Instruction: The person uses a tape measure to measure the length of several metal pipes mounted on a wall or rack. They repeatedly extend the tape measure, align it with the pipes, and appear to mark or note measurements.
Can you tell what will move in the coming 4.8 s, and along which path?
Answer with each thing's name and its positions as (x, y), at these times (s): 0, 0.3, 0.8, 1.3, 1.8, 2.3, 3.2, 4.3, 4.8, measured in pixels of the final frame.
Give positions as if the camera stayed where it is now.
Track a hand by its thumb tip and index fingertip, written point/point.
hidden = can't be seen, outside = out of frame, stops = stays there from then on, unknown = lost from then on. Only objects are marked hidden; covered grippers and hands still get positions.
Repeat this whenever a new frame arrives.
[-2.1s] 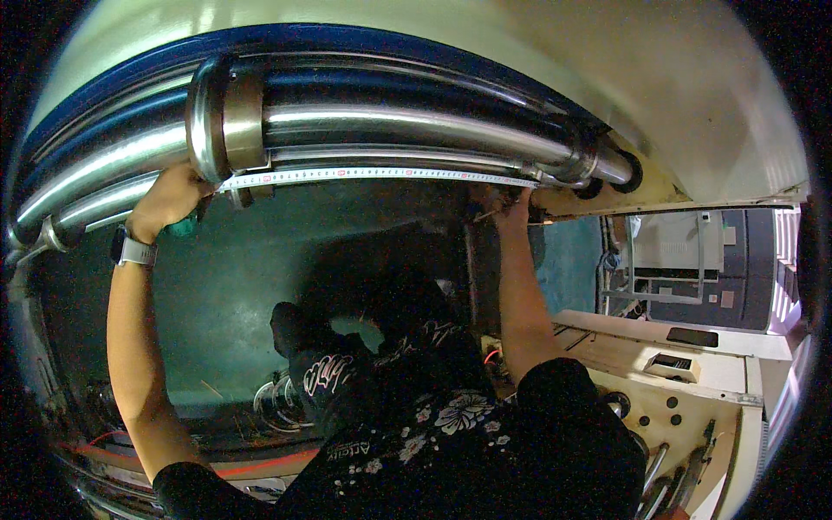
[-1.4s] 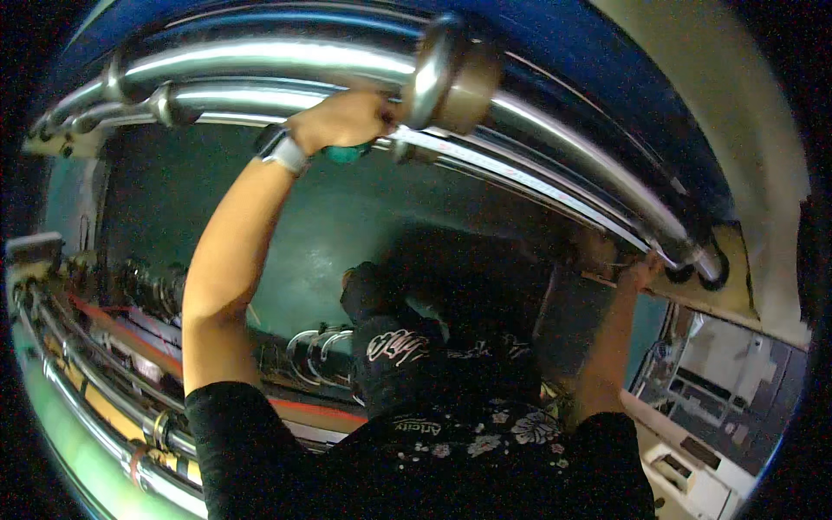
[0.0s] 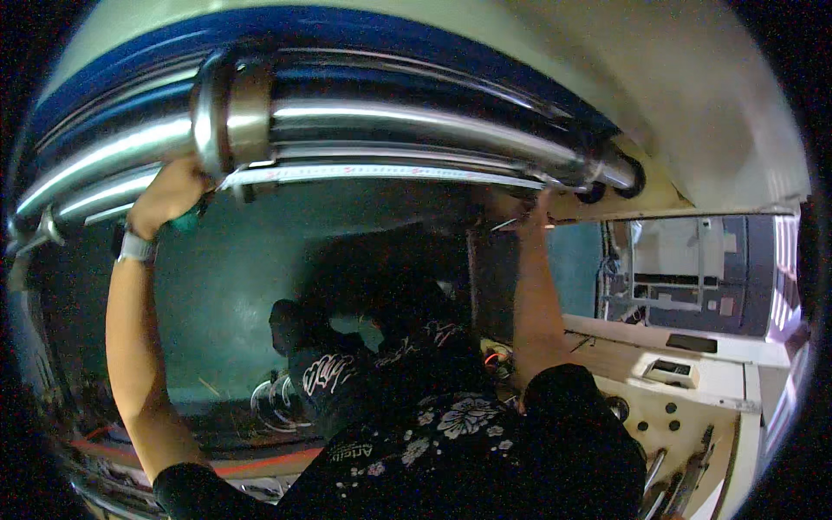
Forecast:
green tape measure: (187, 218) (186, 217) (185, 217) (187, 216) (220, 199) (219, 198) (223, 195) stops
metal hex key: (507, 224) (489, 227) (490, 225) (523, 224) hidden hidden hidden (539, 206) (536, 211)
left hand: (212, 178)/(214, 170) (213, 177)/(212, 174) (212, 178)/(208, 176) (215, 177)/(212, 174) (227, 174)/(236, 166) (225, 174)/(230, 168) (229, 172)/(231, 168) (228, 173)/(233, 171) (236, 169)/(232, 166)
right hand: (550, 191)/(533, 184) (537, 190)/(515, 183) (539, 188)/(517, 183) (554, 196)/(547, 194) (569, 202)/(566, 189) (568, 189)/(561, 179) (563, 191)/(563, 182) (562, 187)/(556, 178) (569, 188)/(557, 184)

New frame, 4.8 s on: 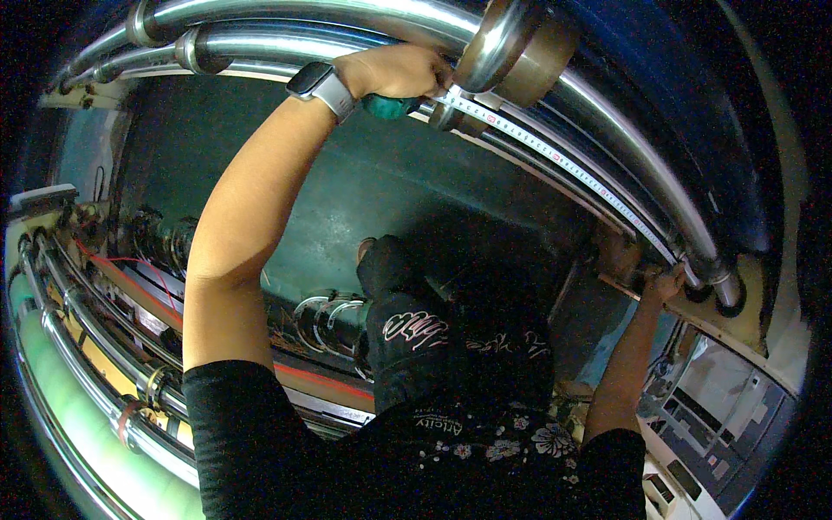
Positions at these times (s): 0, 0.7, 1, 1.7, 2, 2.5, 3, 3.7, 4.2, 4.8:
green tape measure: (387, 105) (382, 104) (384, 103) (381, 103) (359, 106) (353, 107) (352, 106) (380, 111) stops
metal hex key: (646, 273) (644, 265) (645, 267) (643, 268) (641, 269) (607, 266) (608, 267) (627, 266) (641, 265) (641, 268)
left hand: (447, 93)/(436, 87) (432, 89)/(434, 88) (440, 90)/(436, 85) (436, 90)/(434, 87) (420, 86)/(413, 84) (411, 87)/(396, 88) (414, 87)/(400, 88) (424, 90)/(421, 88) (430, 90)/(431, 94) (429, 90)/(432, 93)
right hand: (681, 268)/(675, 258) (670, 256)/(678, 253) (677, 264)/(676, 257) (667, 257)/(674, 256) (678, 263)/(671, 248) (661, 260)/(645, 245) (661, 261)/(646, 245) (681, 276)/(682, 267) (677, 256)/(675, 252) (676, 258)/(674, 260)

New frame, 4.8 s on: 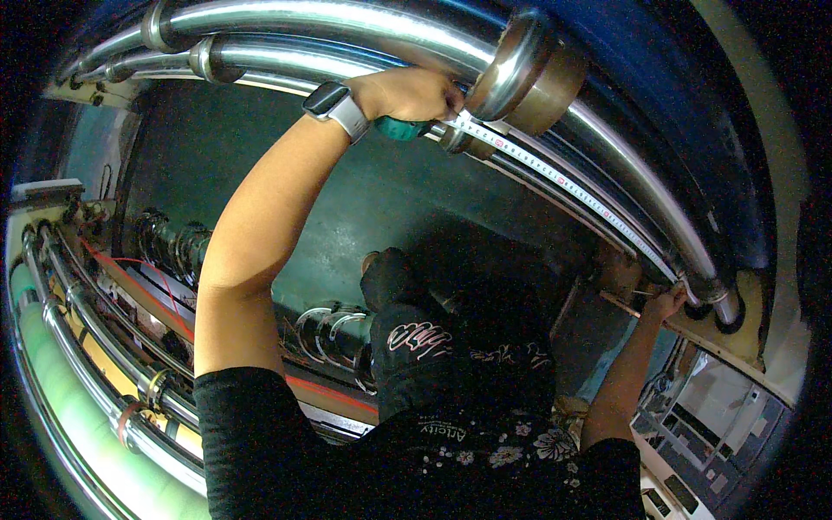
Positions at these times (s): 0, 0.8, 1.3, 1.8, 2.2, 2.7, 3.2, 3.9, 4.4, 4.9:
green tape measure: (400, 127) (327, 208) (316, 273) (310, 281) (336, 285) (320, 283) (333, 208) (451, 138) (414, 128) (411, 126)
metal hex key: (646, 294) (566, 314) (596, 285) (646, 280) (654, 277) (630, 267) (636, 278) (669, 279) hidden hidden
left hand: (449, 113)/(451, 115) (368, 195)/(361, 201) (346, 266)/(337, 263) (341, 277)/(336, 270) (371, 279)/(360, 273) (357, 271)/(347, 269) (362, 185)/(363, 191) (429, 115)/(430, 113) (450, 120)/(451, 114) (453, 114)/(450, 107)
right hand: (680, 284)/(678, 286) (603, 285)/(600, 284) (591, 300)/(589, 296) (649, 294)/(649, 285) (654, 289)/(656, 281) (630, 277)/(637, 277) (637, 283)/(647, 281) (667, 278)/(668, 276) (673, 292)/(680, 285) (677, 291)/(680, 286)

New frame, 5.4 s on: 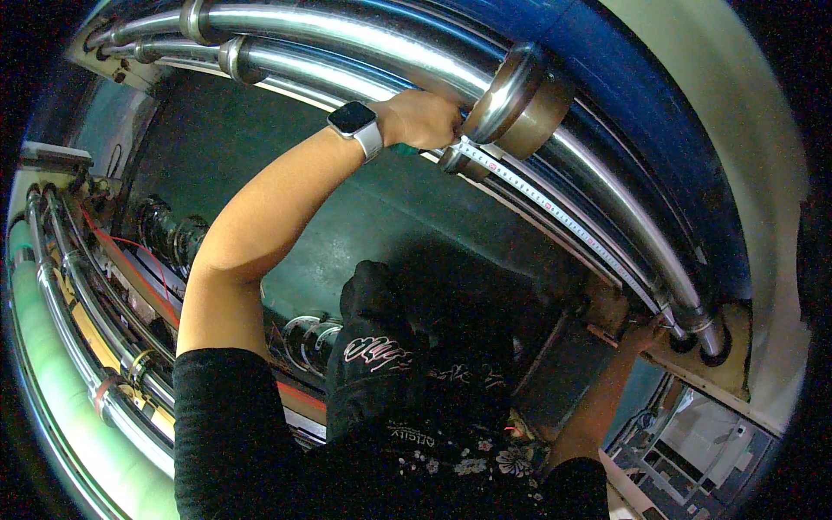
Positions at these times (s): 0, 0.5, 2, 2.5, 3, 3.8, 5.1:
green tape measure: (408, 147) (382, 165) (404, 111) (398, 104) (395, 104) (419, 87) (388, 83)
metal hex key: hidden (659, 329) (694, 339) (697, 337) (690, 332) (696, 340) (704, 337)
left hand: (452, 135)/(450, 131) (410, 157)/(412, 158) (508, 81)/(519, 44) (507, 72)/(518, 43) (506, 71)/(514, 48) (494, 91)/(494, 89) (465, 87)/(453, 85)
right hand: (656, 312)/(659, 310) (659, 328)/(661, 327) (681, 323)/(692, 320) (694, 325)/(701, 320) (673, 325)/(686, 314) (702, 329)/(702, 323) (697, 330)/(697, 331)

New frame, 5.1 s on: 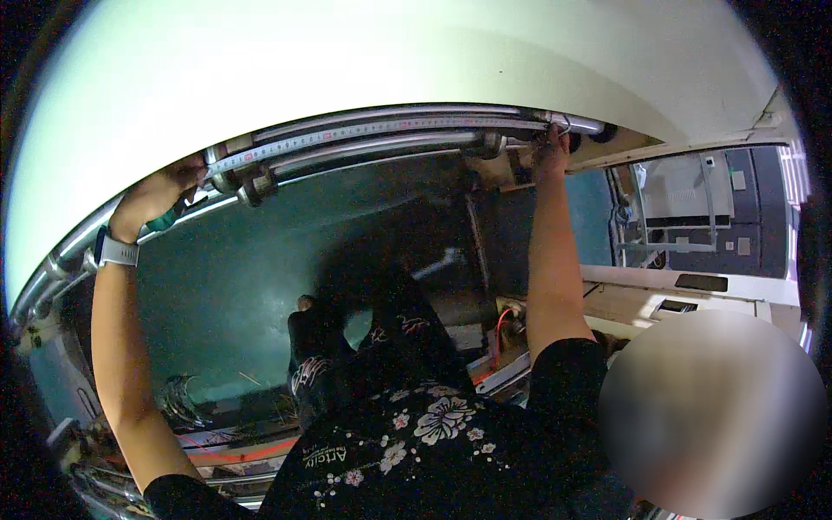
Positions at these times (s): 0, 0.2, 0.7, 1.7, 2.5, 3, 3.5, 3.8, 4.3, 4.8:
green tape measure: (165, 217) (161, 222) (184, 202) (195, 194) (195, 212) (249, 285) (262, 267) (261, 263) stops
metal hex key: (563, 127) (557, 126) hidden hidden (539, 116) (436, 279) (347, 424) hidden hidden hidden
left hand: (199, 174)/(196, 175) (193, 178)/(187, 172) (213, 165)/(209, 163) (208, 173)/(203, 179) (166, 203)/(163, 204) (268, 270)/(263, 276) (278, 264)/(269, 266) (272, 265)/(265, 266) (281, 253)/(274, 259) (221, 241)/(221, 249)
right hand: (550, 128)/(552, 127) (550, 120)/(551, 121) (544, 129)/(555, 120) (543, 133)/(550, 117) (532, 118)/(529, 114) (435, 283)/(431, 285) (356, 421)/(350, 422) (334, 428)/(329, 428) (464, 320)/(463, 313) (554, 162)/(552, 155)

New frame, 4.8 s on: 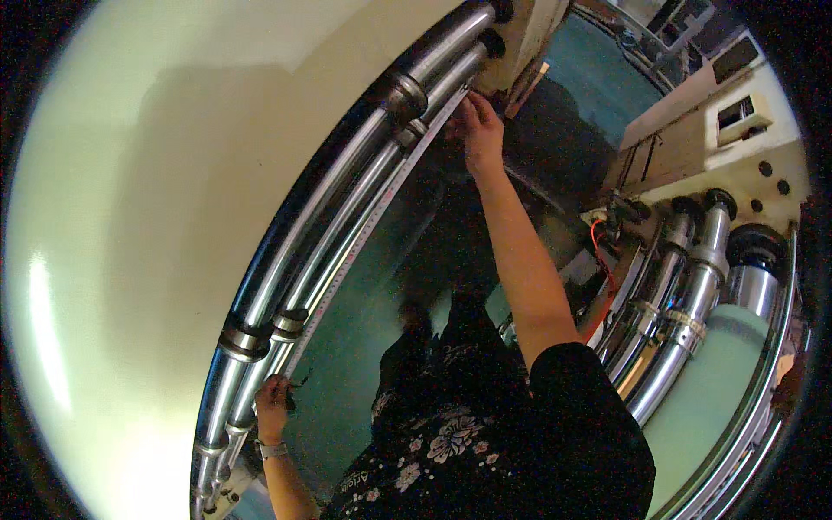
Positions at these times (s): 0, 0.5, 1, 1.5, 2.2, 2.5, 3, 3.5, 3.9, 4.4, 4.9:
green tape measure: (286, 400) (269, 401) (260, 390) (266, 390) (274, 343) (274, 344) (269, 393) (335, 286) (311, 275) (302, 284) (302, 284)
left hand: (285, 383)/(289, 387) (267, 384)/(272, 390) (263, 374)/(267, 377) (253, 366)/(250, 363) (249, 357)/(254, 353) (249, 359)/(254, 356) (261, 367)/(262, 362) (337, 258)/(338, 264) (310, 246)/(304, 244) (296, 252)/(286, 242) (288, 246)/(270, 236)
right hand: (470, 103)/(465, 94) (423, 94)/(423, 89) (426, 90)/(428, 89) (451, 81)/(430, 74) (450, 62)/(455, 53) (451, 68)/(458, 55) (435, 87)/(433, 88) (428, 105)/(427, 111) (437, 75)/(433, 81) (429, 78)/(425, 81) (432, 81)/(431, 82)

